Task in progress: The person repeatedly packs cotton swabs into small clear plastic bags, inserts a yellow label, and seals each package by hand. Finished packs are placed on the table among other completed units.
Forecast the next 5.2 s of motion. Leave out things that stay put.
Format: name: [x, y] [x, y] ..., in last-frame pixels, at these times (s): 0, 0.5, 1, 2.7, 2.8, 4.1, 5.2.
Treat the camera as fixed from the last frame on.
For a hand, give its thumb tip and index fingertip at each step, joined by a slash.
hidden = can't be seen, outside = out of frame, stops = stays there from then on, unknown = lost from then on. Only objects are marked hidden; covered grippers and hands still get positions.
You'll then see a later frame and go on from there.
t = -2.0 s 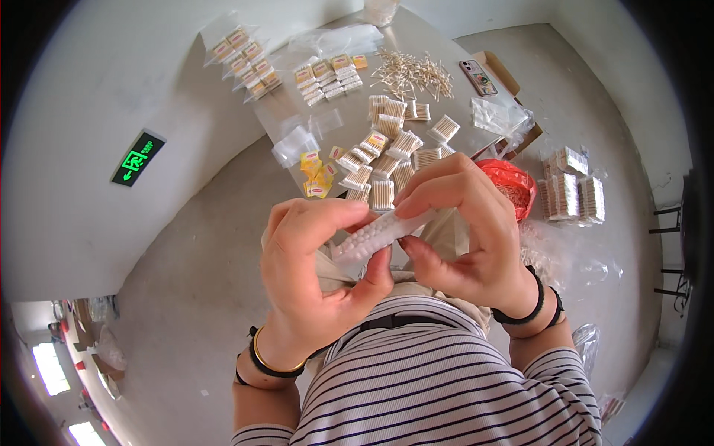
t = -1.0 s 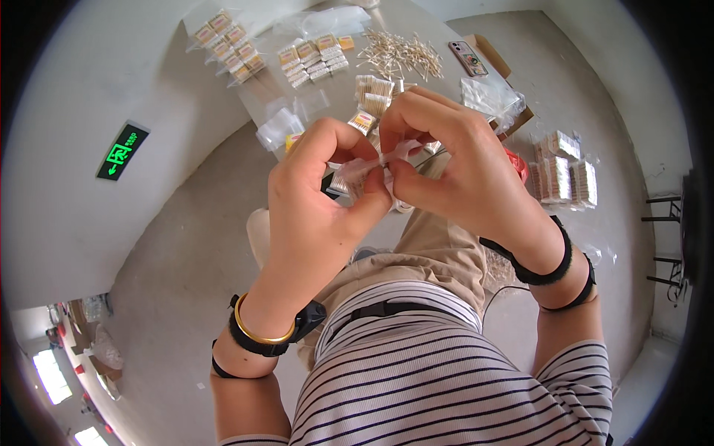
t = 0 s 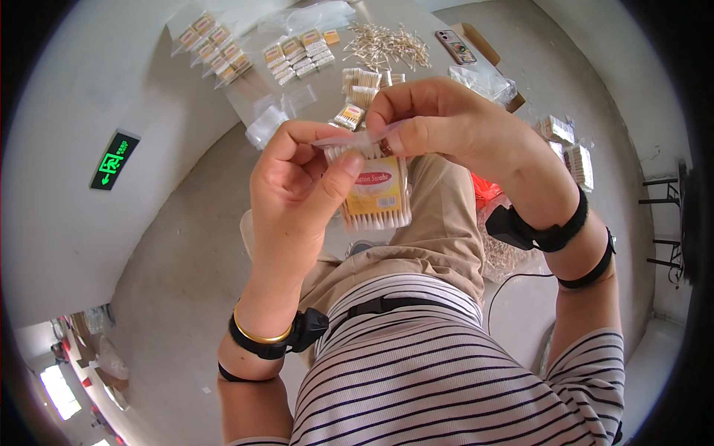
clear bag of cotton swabs with yellow label: [373, 185] [367, 174] [353, 184] [334, 222] [333, 224] [328, 251] [301, 249]
left hand: [356, 162]/[342, 135] [379, 168]/[354, 135] [371, 191]/[338, 139] [303, 179]/[324, 144] [295, 178]/[323, 144] [315, 267]/[320, 265] [326, 252]/[294, 227]
right hand: [386, 140]/[364, 144] [385, 130]/[367, 130] [385, 164]/[371, 152] [369, 214]/[328, 194] [368, 216]/[329, 196] [351, 273]/[325, 249] [330, 245]/[305, 213]

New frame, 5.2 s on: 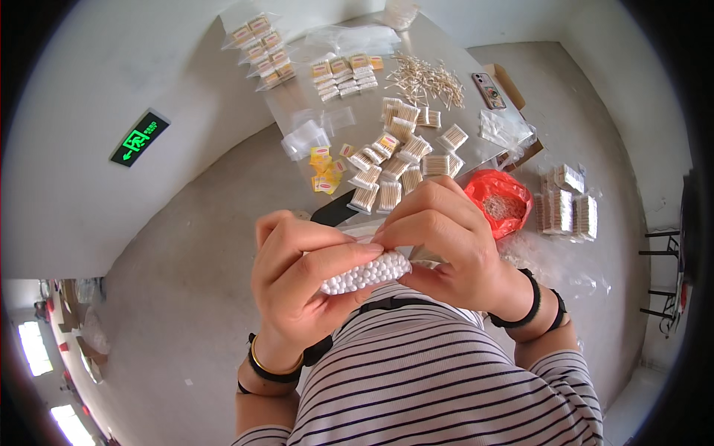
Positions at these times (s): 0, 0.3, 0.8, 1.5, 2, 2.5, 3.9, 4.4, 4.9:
clear bag of cotton swabs with yellow label: [367, 268] [358, 268] [341, 205] [371, 201] [368, 207] [389, 181] [401, 216] [417, 227] [401, 240]
left hand: [385, 272]/[372, 250] [389, 280]/[363, 253] [322, 211]/[290, 192] [366, 204]/[349, 178] [372, 195]/[360, 185] [428, 215]/[375, 160] [348, 245]/[366, 221] [394, 257]/[386, 210] [395, 266]/[387, 229]
right hand: [387, 266]/[380, 238] [388, 264]/[371, 231] [388, 202]/[384, 201] [432, 158]/[422, 173] [424, 159]/[420, 171] [435, 127]/[404, 136] [375, 160]/[352, 171] [379, 200]/[350, 225] [358, 201]/[342, 217]

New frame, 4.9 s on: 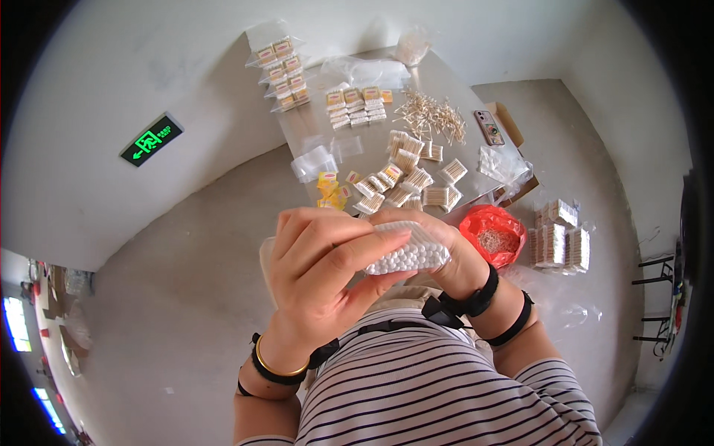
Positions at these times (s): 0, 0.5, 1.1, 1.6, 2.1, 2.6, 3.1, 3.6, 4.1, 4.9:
clear bag of cotton swabs with yellow label: [407, 250] [374, 231] [390, 203] [389, 211] [408, 237] [398, 260] [390, 277] [382, 275] [384, 264] [376, 253]
left hand: [402, 269]/[400, 232] [388, 246]/[343, 214] [380, 217]/[342, 153] [386, 225]/[349, 158] [426, 288]/[384, 186] [395, 294]/[381, 250] [389, 299]/[385, 277] [374, 297]/[381, 273] [373, 282]/[369, 278] [369, 274]/[362, 281]
right hand: [370, 216]/[352, 231] [380, 249]/[358, 219] [442, 168]/[407, 171] [439, 162]/[397, 168] [406, 181]/[357, 201] [369, 200]/[350, 226] [347, 223]/[339, 246] [345, 227]/[343, 250] [347, 225]/[347, 251] [353, 214]/[353, 240]

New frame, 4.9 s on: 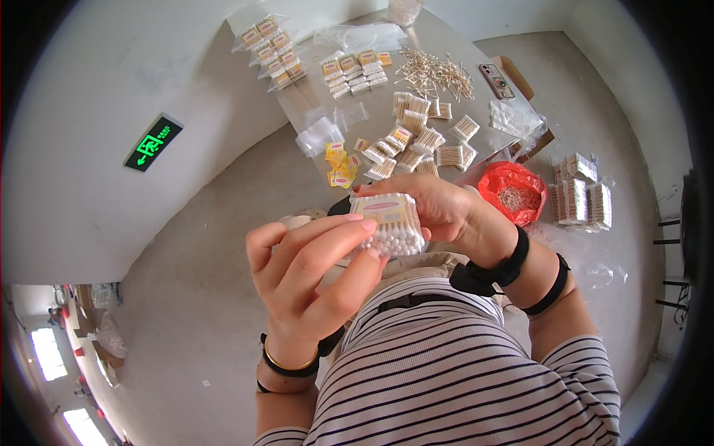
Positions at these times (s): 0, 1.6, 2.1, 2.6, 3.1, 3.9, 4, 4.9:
clear bag of cotton swabs with yellow label: [387, 223] [376, 221] [386, 211] [391, 213] [360, 196] [340, 215] [336, 218] [364, 208]
left hand: [380, 247]/[368, 258] [387, 223]/[358, 222] [401, 228]/[355, 231] [401, 234]/[357, 223] [326, 185]/[346, 186] [305, 204]/[336, 206] [292, 209]/[325, 211] [296, 254]/[306, 259]
right hand: [360, 182]/[362, 211] [383, 179]/[369, 179] [391, 172]/[373, 172] [391, 171]/[374, 171] [379, 165]/[386, 172] [345, 184]/[360, 202] [340, 182]/[357, 199] [357, 196]/[368, 195]

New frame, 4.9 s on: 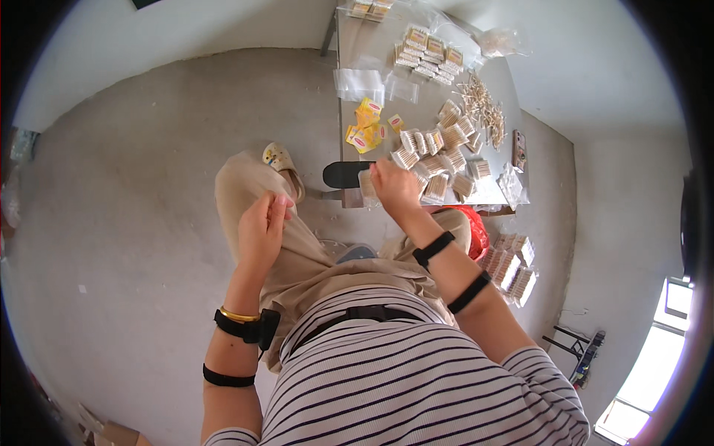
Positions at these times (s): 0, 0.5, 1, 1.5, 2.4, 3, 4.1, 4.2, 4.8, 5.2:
clear bag of cotton swabs with yellow label: [369, 184] [372, 181] [372, 175] [398, 191] [470, 298] [479, 307] [470, 316] stops
left hand: [282, 197]/[286, 207] [264, 196]/[273, 202] [280, 196]/[283, 195] [418, 212]/[407, 192] [458, 324]/[486, 322] [471, 339]/[495, 338] [467, 334]/[508, 342] [468, 334]/[508, 342] [477, 333]/[509, 338] [478, 333]/[516, 337]
right hand: [370, 168]/[380, 174] [374, 165]/[384, 174] [381, 157]/[385, 165] [432, 195]/[422, 175] [448, 270]/[446, 257] [463, 281]/[464, 273] [450, 286]/[453, 275] [450, 286]/[453, 276] [451, 288]/[450, 279] [449, 287]/[446, 280]

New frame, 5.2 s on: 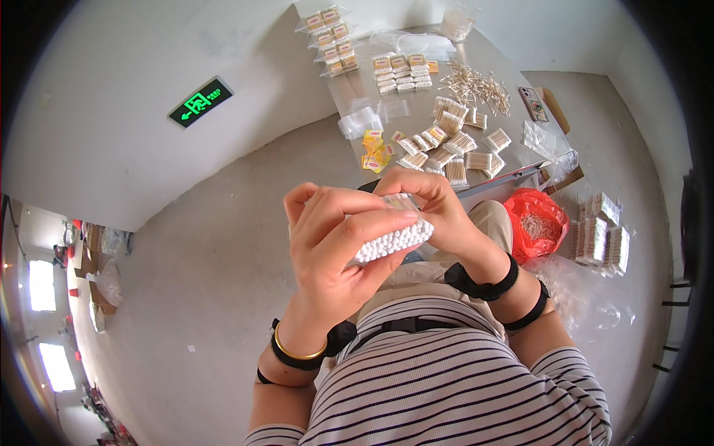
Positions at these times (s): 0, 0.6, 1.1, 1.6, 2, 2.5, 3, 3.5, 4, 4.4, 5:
clear bag of cotton swabs with yellow label: [395, 229] [382, 227] [386, 229] [396, 214] [396, 218] [397, 226] [395, 227] [397, 223] [392, 225] [362, 189] [378, 198]
left hand: [410, 241]/[412, 217] [400, 238]/[393, 213] [396, 227]/[395, 204] [396, 216]/[394, 191] [400, 222]/[399, 194] [401, 221]/[399, 202] [399, 225]/[401, 203] [408, 231]/[404, 204] [401, 235]/[393, 201] [337, 195]/[299, 153] [340, 217]/[316, 176]
right hand: [380, 213]/[370, 208] [376, 214]/[366, 208] [382, 214]/[373, 210] [382, 213]/[370, 198] [375, 220]/[374, 208] [375, 221]/[373, 210] [377, 221]/[374, 211] [378, 217]/[375, 208] [379, 219]/[372, 209] [411, 192]/[408, 187] [427, 194]/[411, 168]

